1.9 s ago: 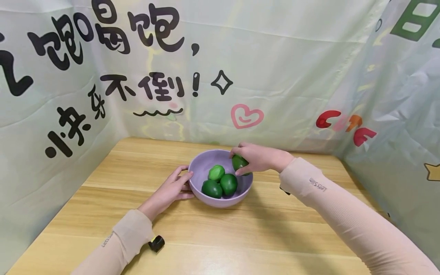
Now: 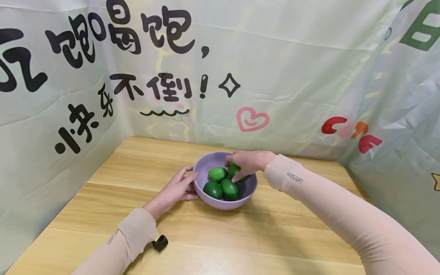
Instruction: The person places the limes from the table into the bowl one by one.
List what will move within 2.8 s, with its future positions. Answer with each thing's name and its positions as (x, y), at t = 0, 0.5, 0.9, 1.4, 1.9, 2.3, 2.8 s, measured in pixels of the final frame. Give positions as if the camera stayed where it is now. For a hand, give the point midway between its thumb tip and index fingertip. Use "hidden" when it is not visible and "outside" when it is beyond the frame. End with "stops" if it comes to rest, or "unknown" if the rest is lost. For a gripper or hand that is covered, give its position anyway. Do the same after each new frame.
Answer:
right hand: (233, 176) (232, 177) (232, 177) (232, 177) (234, 177) (234, 175) (244, 162)

